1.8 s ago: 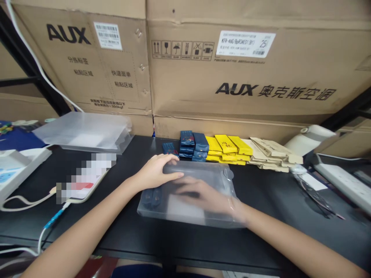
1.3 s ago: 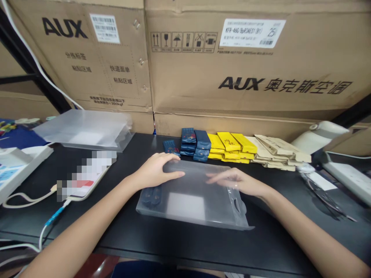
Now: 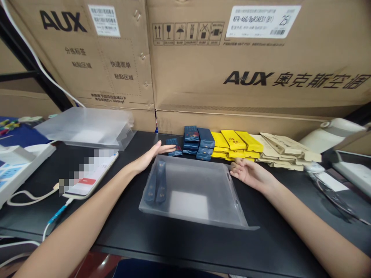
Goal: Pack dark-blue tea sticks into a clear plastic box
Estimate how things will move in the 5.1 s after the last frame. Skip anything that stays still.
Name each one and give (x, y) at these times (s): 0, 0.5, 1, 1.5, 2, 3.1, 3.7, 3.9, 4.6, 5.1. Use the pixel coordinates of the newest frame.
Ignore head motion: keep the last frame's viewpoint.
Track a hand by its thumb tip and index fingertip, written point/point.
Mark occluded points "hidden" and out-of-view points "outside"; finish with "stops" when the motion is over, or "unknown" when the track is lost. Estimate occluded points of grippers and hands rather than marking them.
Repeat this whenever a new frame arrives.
dark-blue tea stick packet: (173, 144) (166, 148) (163, 147) (155, 137) (183, 166) (219, 186) stops
left hand: (161, 139)/(176, 145) (158, 141)/(158, 140) (160, 151)/(157, 140) (149, 137)/(147, 138) (174, 145)/(175, 140) (200, 193)/(205, 177) (194, 185)/(204, 172) (190, 184)/(203, 170) (198, 193)/(198, 180) (194, 187)/(200, 174)
right hand: (237, 164)/(244, 165) (237, 163)/(244, 165) (237, 163)/(244, 164) (237, 163)/(243, 165) (244, 171)/(255, 176) (235, 190)/(235, 187) (234, 193)/(232, 196) (233, 194)/(233, 198) (233, 193)/(234, 197) (235, 191)/(234, 197)

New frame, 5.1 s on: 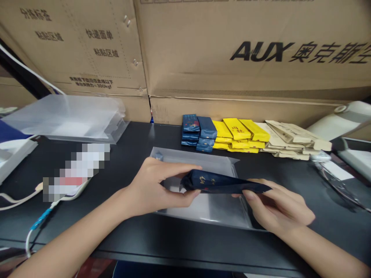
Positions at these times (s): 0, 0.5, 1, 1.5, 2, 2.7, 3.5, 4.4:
clear plastic box: (201, 198) (201, 198) (201, 198) (201, 198) (201, 198) (201, 198) (201, 198) (193, 182)
dark-blue tea stick packet: (223, 184) (224, 184) (222, 189) (222, 189) (222, 189) (222, 190) (263, 146) (243, 175)
left hand: (195, 186)/(202, 171) (196, 189)/(202, 173) (201, 196)/(206, 171) (197, 192)/(205, 168) (198, 192)/(204, 171) (200, 194)/(207, 172) (178, 156)/(180, 145) (173, 152)/(170, 153)
right hand: (242, 187)/(241, 195) (245, 187)/(242, 192) (248, 189)/(247, 193) (251, 191)/(248, 196) (250, 191)/(249, 195) (247, 187)/(247, 188) (275, 139)/(277, 141) (246, 168)/(244, 165)

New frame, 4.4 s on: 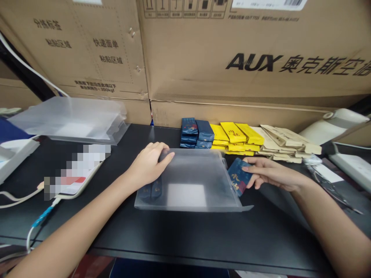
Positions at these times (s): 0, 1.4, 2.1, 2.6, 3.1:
clear plastic box: (190, 181) (215, 181) (213, 186) (221, 196) (232, 208)
dark-blue tea stick packet: (239, 176) hidden (213, 167) (202, 172) (198, 188)
left hand: (173, 153)/(169, 154) (172, 160)/(175, 140) (179, 168)/(181, 145) (185, 177)/(188, 149) (191, 186)/(194, 159)

